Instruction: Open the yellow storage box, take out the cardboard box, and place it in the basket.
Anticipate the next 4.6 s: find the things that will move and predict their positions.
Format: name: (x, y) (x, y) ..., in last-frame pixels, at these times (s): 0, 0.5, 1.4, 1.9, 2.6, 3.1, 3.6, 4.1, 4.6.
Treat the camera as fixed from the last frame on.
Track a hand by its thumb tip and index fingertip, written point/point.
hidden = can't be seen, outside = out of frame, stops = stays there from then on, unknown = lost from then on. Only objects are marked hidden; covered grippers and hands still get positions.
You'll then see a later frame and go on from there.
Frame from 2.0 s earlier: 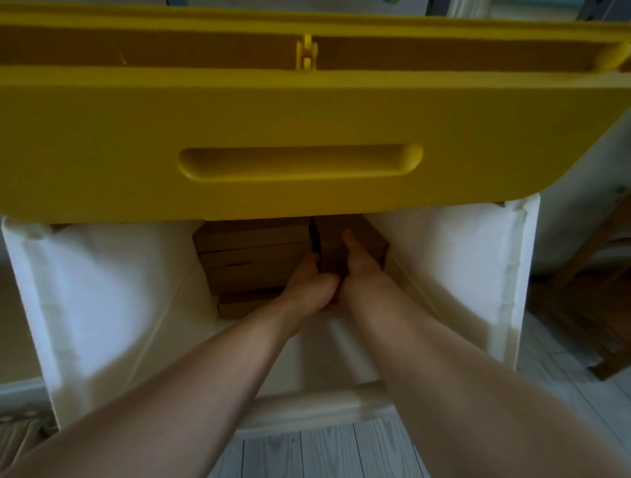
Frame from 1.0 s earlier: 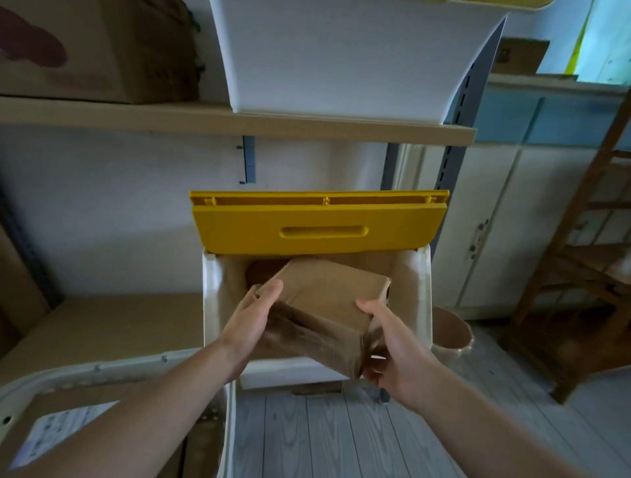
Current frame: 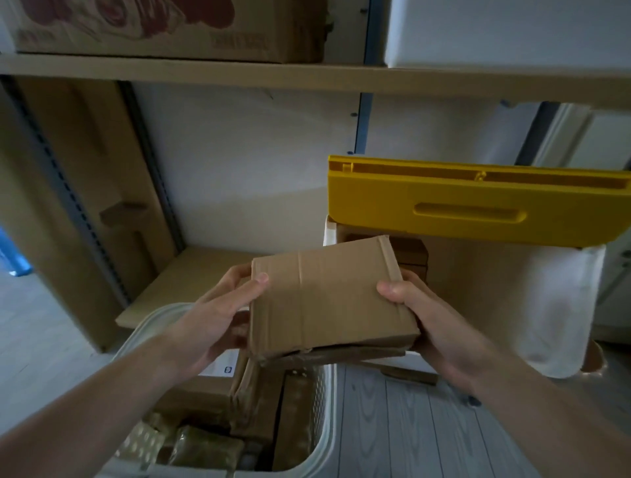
taped cardboard box with red sticker: (330, 301) (251, 278) (229, 283) (221, 261) (229, 272) (221, 272) (204, 269) (225, 273) (218, 280)
left hand: (264, 278)/(277, 272) (195, 268)/(198, 257) (201, 270)/(219, 264) (164, 257)/(175, 242) (166, 266)/(188, 251) (156, 265)/(174, 247) (154, 254)/(136, 247) (201, 271)/(200, 239) (191, 273)/(190, 247)
right hand: (375, 290)/(370, 272) (295, 266)/(293, 257) (267, 275)/(259, 256) (251, 275)/(282, 236) (295, 255)/(287, 255) (280, 260)/(274, 256) (241, 291)/(249, 245) (250, 288)/(258, 253) (251, 287)/(254, 256)

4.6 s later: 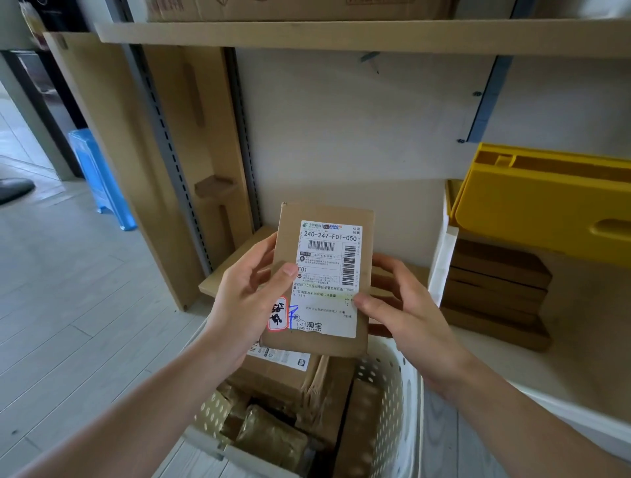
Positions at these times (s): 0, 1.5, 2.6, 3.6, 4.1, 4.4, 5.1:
taped cardboard box with red sticker: (319, 279) (236, 385) (239, 409) (238, 408) (249, 410) stops
left hand: (292, 266)/(293, 238) (217, 332)/(218, 335) (223, 387)/(219, 365) (221, 377)/(224, 352) (226, 401)/(238, 341) (247, 372)/(260, 341) (395, 323)/(415, 291)
right hand: (355, 293)/(363, 258) (240, 400)/(227, 346) (221, 431)/(219, 370) (223, 392)/(227, 362) (274, 391)/(287, 348) (275, 398)/(290, 346) (428, 367)/(430, 315)

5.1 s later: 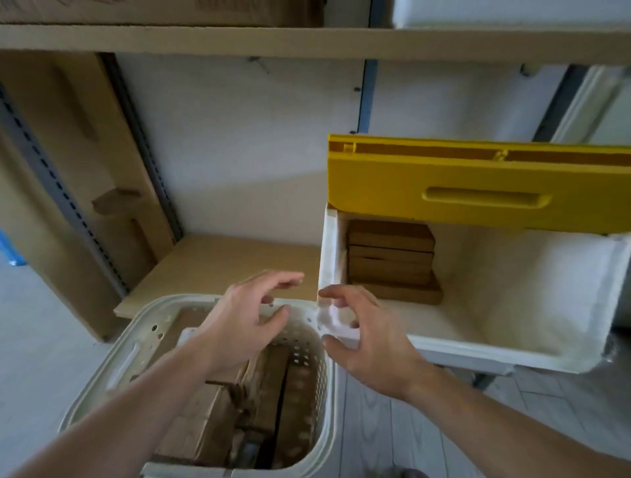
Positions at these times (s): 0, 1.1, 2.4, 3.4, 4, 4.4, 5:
flat cardboard mailer with slanted label: (390, 237) (400, 235) (408, 240) (455, 279) (325, 275) (262, 275) (248, 252)
left hand: (290, 303)/(304, 272) (382, 241)/(374, 230) (379, 223)/(355, 234) (412, 287)/(388, 290) (257, 255)/(247, 278) (201, 268)/(177, 256) (226, 243)/(234, 221)
right hand: (321, 336)/(319, 290) (411, 256)/(427, 230) (436, 246)/(449, 242) (522, 270)/(519, 274) (402, 250)/(401, 272) (335, 240)/(330, 264) (277, 233)/(237, 231)

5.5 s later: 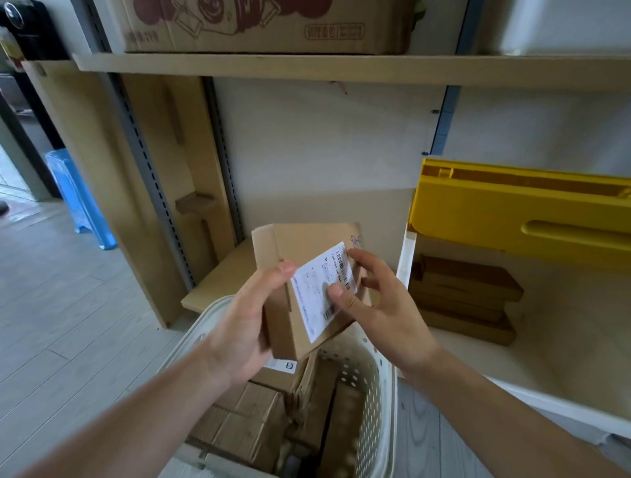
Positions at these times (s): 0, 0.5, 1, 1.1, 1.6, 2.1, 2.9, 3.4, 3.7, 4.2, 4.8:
flat cardboard mailer with slanted label: (311, 288) (297, 266) (299, 269) (299, 269) (327, 264) (319, 264) (316, 309) (313, 351) (318, 376) (323, 395) (314, 383)
left hand: (298, 267)/(328, 257) (226, 243)/(259, 240) (233, 249)/(239, 240) (233, 250)/(226, 229) (272, 270)/(257, 278) (269, 265)/(264, 241) (264, 268)/(251, 235) (302, 298)/(290, 257) (331, 325)/(331, 304) (339, 341)/(341, 348) (323, 342)/(333, 341)
right hand: (329, 286)/(346, 247) (339, 281)/(373, 231) (349, 277)/(374, 244) (348, 277)/(373, 245) (383, 252)/(398, 230) (372, 270)/(372, 221) (364, 294)/(353, 254) (331, 356)/(328, 342) (334, 365)/(323, 359) (332, 386)/(319, 356) (314, 375)/(311, 339)

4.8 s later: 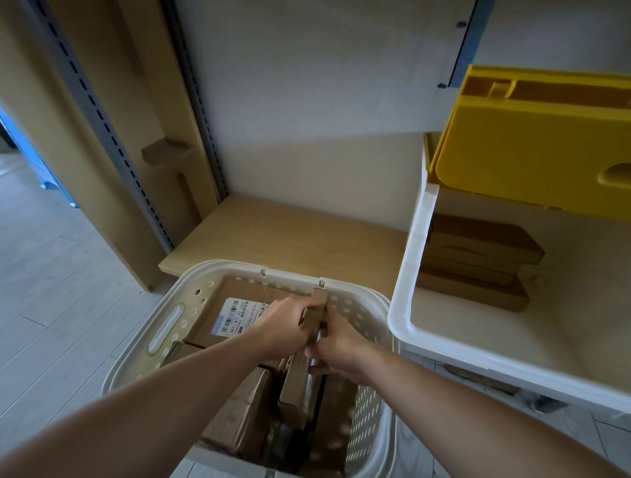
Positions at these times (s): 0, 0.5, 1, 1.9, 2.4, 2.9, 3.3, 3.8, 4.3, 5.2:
flat cardboard mailer with slanted label: (306, 360) (308, 360) (308, 362) (309, 379) stops
flat cardboard mailer with straight label: (483, 240) (483, 240) (483, 240) (483, 240) (483, 240) (484, 241) (498, 254) (558, 291) (486, 296) (272, 257)
left hand: (316, 315)/(328, 313) (303, 321)/(308, 300) (301, 301)/(310, 275) (509, 287)/(505, 229) (501, 265)/(489, 231) (459, 246)/(438, 228) (474, 225)/(448, 240) (525, 288)/(465, 235) (437, 283)/(412, 233) (171, 241)/(167, 209)
right hand: (307, 350)/(303, 310) (303, 345)/(303, 325) (314, 341)/(324, 299) (534, 308)/(549, 249) (548, 284)/(567, 242) (515, 266)/(541, 238) (573, 252)/(585, 252) outside (611, 297)/(601, 285) (356, 223)/(338, 231)

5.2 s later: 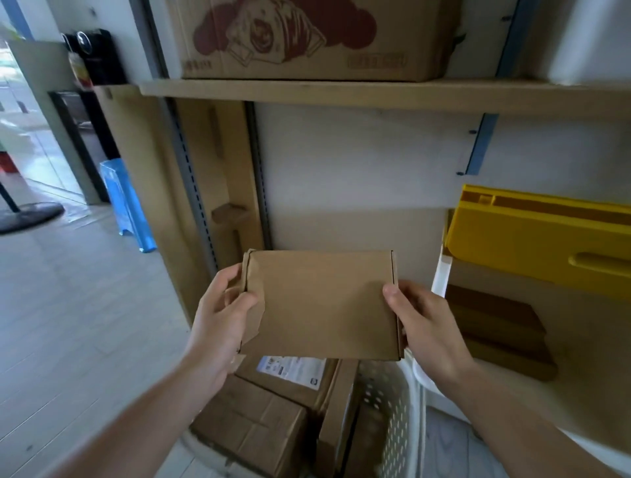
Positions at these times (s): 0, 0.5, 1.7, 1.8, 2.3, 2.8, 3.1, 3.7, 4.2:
flat cardboard mailer with straight label: (321, 304) (313, 297) (329, 277) (329, 278) (328, 281) (319, 322) (327, 315) (347, 320) (350, 376)
left hand: (253, 286)/(253, 263) (239, 283)/(248, 276) (264, 293)/(255, 260) (265, 294)/(261, 263) (255, 279)/(244, 259) (280, 292)/(276, 281) (288, 297)/(286, 278) (310, 313)/(307, 275) (339, 345)/(339, 310)
right hand: (386, 282)/(373, 287) (392, 278)/(376, 273) (400, 290)/(403, 256) (399, 293)/(398, 263) (378, 323)/(420, 239) (349, 336)/(378, 339) (363, 323)/(387, 330) (379, 321)/(408, 331) (366, 352)/(355, 363)

